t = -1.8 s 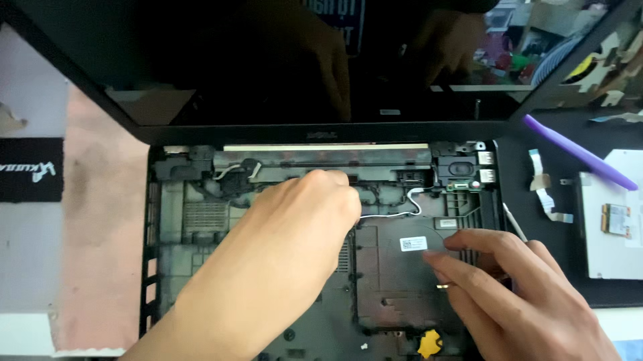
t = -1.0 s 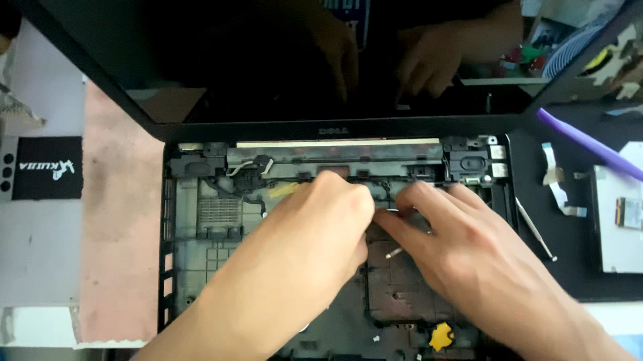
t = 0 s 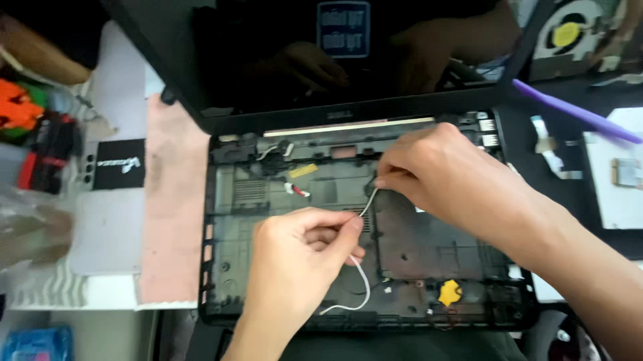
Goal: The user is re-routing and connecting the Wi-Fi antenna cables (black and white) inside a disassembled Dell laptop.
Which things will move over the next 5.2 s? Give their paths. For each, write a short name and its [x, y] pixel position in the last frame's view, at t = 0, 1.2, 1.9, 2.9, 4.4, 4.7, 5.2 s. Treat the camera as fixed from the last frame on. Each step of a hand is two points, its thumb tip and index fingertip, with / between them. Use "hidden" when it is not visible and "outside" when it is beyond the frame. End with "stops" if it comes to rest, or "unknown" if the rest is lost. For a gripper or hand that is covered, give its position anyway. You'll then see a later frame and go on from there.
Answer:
black and white antenna cables: [366, 209] [374, 224] [393, 230] [384, 233] [383, 233] [381, 234] [379, 215]
left hand: [359, 225]/[361, 223] [379, 259]/[385, 258] [414, 279]/[418, 274] [401, 298]/[403, 307] [390, 305]/[399, 308] [394, 302]/[397, 303] [409, 301]/[409, 310]
right hand: [380, 181]/[391, 185] [380, 190]/[392, 194] [376, 195]/[394, 201] [379, 194]/[389, 195] [391, 210]/[377, 190] [424, 205]/[384, 203] [424, 238]/[393, 227]

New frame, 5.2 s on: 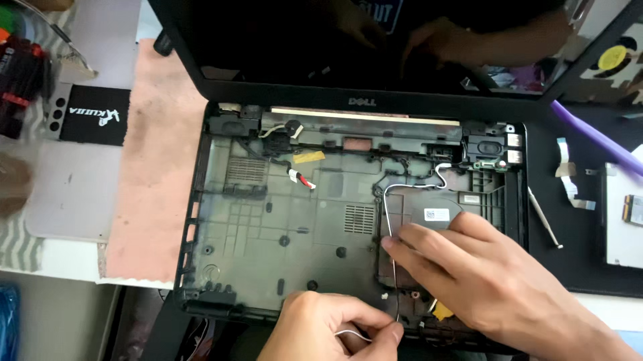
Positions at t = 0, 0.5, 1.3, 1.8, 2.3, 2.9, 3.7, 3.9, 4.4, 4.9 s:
black and white antenna cables: [388, 221] [390, 226] [388, 232] [386, 238] [382, 234] [380, 236] [382, 241] [382, 243] [383, 247] [384, 240]
left hand: [409, 319]/[407, 327] [377, 280]/[373, 299] [346, 197]/[350, 224] [362, 232]/[352, 230] [384, 226]/[372, 223] [383, 224]/[379, 214] [386, 229]/[387, 208] [386, 227]/[386, 206] [379, 237]/[385, 202] [380, 232]/[388, 204]
right hand: [434, 254]/[402, 237] [429, 287]/[396, 257] [408, 289]/[394, 269] [406, 292]/[390, 270] [398, 285]/[383, 272] [400, 283]/[385, 270] [404, 287]/[388, 274] [401, 289]/[386, 275] [420, 294]/[393, 275] [449, 274]/[403, 284]

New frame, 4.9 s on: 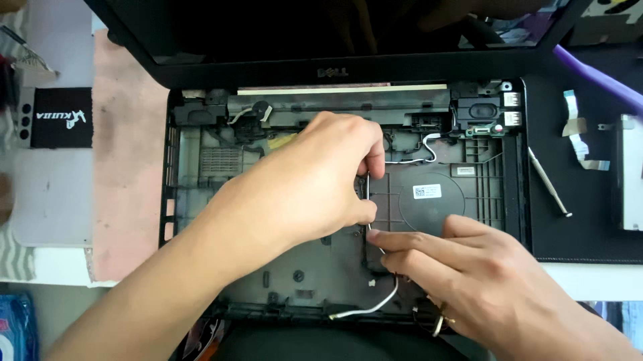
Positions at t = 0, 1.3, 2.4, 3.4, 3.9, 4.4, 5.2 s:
black and white antenna cables: [369, 223] [382, 246] [388, 246] stops
left hand: [364, 214]/[371, 183] [386, 241]/[376, 235] [355, 219]/[336, 244] [375, 246]/[358, 244] [377, 258]/[356, 263] [378, 247]/[355, 261] [383, 242]/[376, 250]
right hand: [441, 254]/[391, 268] [434, 287]/[415, 277] [436, 267]/[443, 280] [447, 272]/[423, 276] [445, 273]/[436, 263] [445, 277]/[440, 265] [453, 289]/[436, 271]

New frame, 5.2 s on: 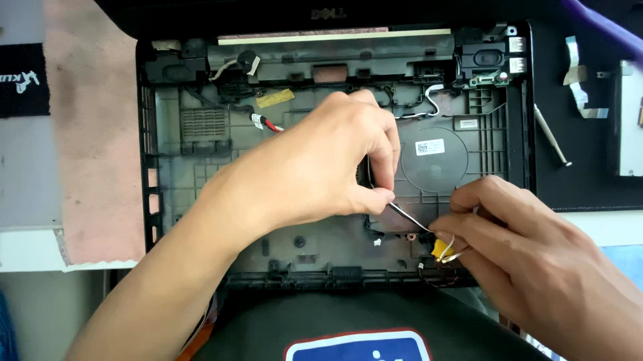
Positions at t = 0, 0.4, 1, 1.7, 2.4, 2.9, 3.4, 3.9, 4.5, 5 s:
black and white antenna cables: [395, 207] [393, 209] [405, 209] [412, 208] [406, 208] [411, 211] [417, 219] [421, 223] stops
left hand: [387, 200]/[380, 209] [381, 202]/[385, 204] [395, 200]/[401, 191] [413, 204]/[423, 187] [405, 197]/[433, 173] [416, 204]/[433, 170] [415, 216]/[430, 175] [419, 224]/[430, 174] [417, 227]/[419, 186] [414, 231]/[416, 185]
right hand: [458, 244]/[440, 228] [456, 251]/[440, 235] [458, 252]/[446, 229] [471, 248]/[448, 234] [466, 239]/[448, 235] [463, 241]/[446, 229] [457, 266]/[459, 256] [464, 257]/[462, 238] [501, 217]/[511, 202] [476, 262]/[443, 227]

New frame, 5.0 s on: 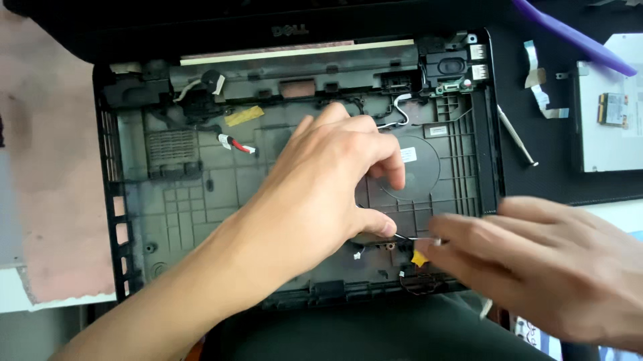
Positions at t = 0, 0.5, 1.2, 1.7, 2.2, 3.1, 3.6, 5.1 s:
black and white antenna cables: [398, 236] [400, 234] [399, 233] [385, 225] [392, 228] [412, 237] [415, 239] [412, 242]
left hand: [393, 239]/[391, 193] [396, 242]/[393, 188] [396, 239]/[393, 188] [373, 205]/[396, 181] [390, 225]/[411, 176] [408, 232]/[419, 160] [412, 236]/[414, 162] [410, 238]/[412, 156]
right hand: [454, 267]/[420, 235] [458, 256]/[447, 253] [448, 260]/[478, 294] [446, 270]/[481, 301] [448, 267]/[493, 300] [468, 282]/[453, 256] [437, 316]/[421, 290] [442, 231]/[470, 271]

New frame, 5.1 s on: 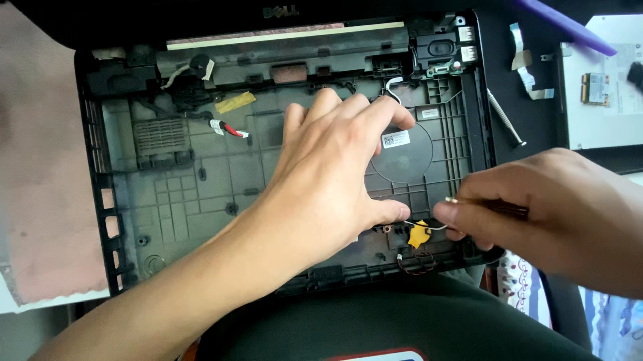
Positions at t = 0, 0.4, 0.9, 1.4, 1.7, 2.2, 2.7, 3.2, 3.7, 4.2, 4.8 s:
black and white antenna cables: [409, 223] [411, 221] [412, 222] [411, 223] [411, 222] [410, 223] [401, 226] [408, 220] [410, 222] [406, 224] [384, 207]
left hand: [407, 218]/[407, 134] [411, 221]/[406, 134] [410, 218]/[409, 132] [411, 217]/[411, 135] [419, 217]/[412, 126] [428, 227]/[419, 112] [410, 209]/[467, 77] [418, 221]/[439, 89] [415, 219]/[440, 94] [407, 220]/[429, 92] [406, 150]/[431, 94]
right hand: [438, 210]/[466, 250] [474, 240]/[477, 236] [458, 280]/[445, 258] [438, 294]/[428, 283] [440, 305]/[431, 293] [444, 292]/[433, 288] [425, 281]/[412, 263] [469, 233]/[449, 219] [504, 237]/[436, 220] [434, 264]/[435, 248] [421, 295]/[439, 244]

